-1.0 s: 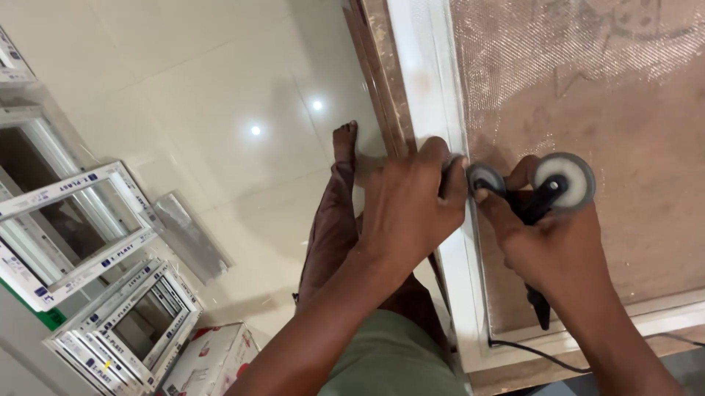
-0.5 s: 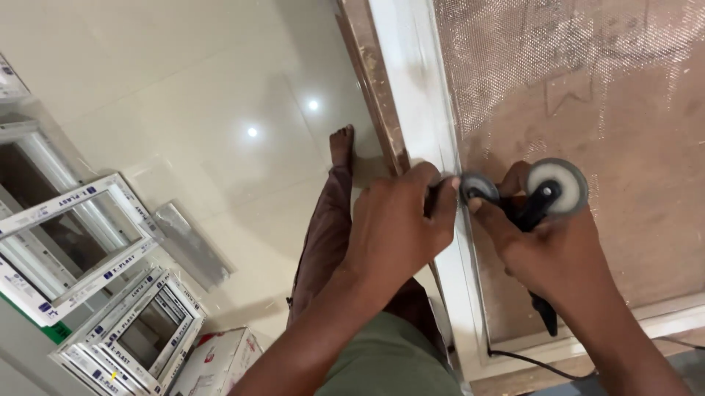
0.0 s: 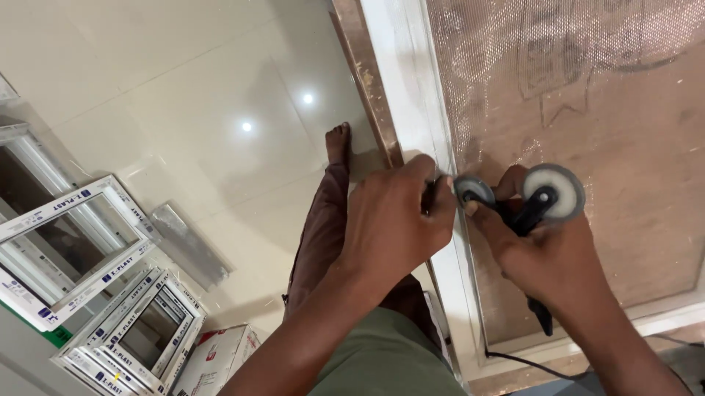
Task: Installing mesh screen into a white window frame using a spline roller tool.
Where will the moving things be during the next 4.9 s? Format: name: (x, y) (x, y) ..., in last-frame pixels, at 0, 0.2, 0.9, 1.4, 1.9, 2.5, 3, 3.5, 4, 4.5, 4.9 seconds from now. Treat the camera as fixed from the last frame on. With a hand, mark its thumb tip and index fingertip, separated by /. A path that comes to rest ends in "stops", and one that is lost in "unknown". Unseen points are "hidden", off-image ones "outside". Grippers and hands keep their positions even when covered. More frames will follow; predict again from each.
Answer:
black two-wheeled spline roller: (522, 216) (521, 212) (520, 212) (511, 215) (508, 203) (514, 181) (512, 179) (508, 175) (518, 184) (510, 186) (513, 170)
left hand: (445, 187)/(428, 198) (446, 189)/(431, 198) (447, 179)/(426, 196) (448, 176)/(425, 196) (454, 150)/(429, 167) (454, 153)/(429, 169) (450, 134)/(429, 149) (456, 132)/(429, 137) (448, 125)/(424, 139) (443, 139)/(426, 142) (445, 114)/(419, 123)
right hand: (472, 208)/(493, 216) (470, 204)/(492, 216) (468, 197)/(497, 208) (470, 201)/(496, 209) (471, 193)/(490, 201) (468, 172)/(494, 179) (469, 168)/(497, 178) (468, 167)/(494, 175) (472, 172)/(499, 185) (471, 174)/(499, 183) (471, 163)/(503, 175)

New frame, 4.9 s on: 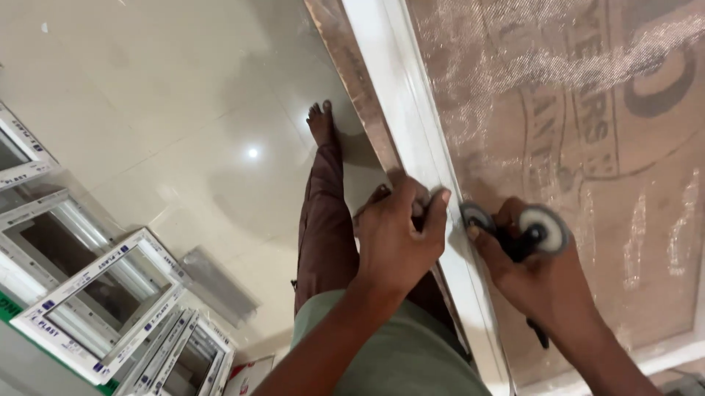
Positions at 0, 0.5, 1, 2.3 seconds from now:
black two-wheeled spline roller: (517, 244) (515, 230) (512, 226) (510, 191)
left hand: (446, 199)/(422, 209) (445, 198)/(420, 210) (440, 181)/(415, 190) (437, 159)/(413, 177)
right hand: (475, 236)/(507, 248) (471, 220)/(500, 235) (467, 218)/(497, 229) (464, 190)/(486, 205)

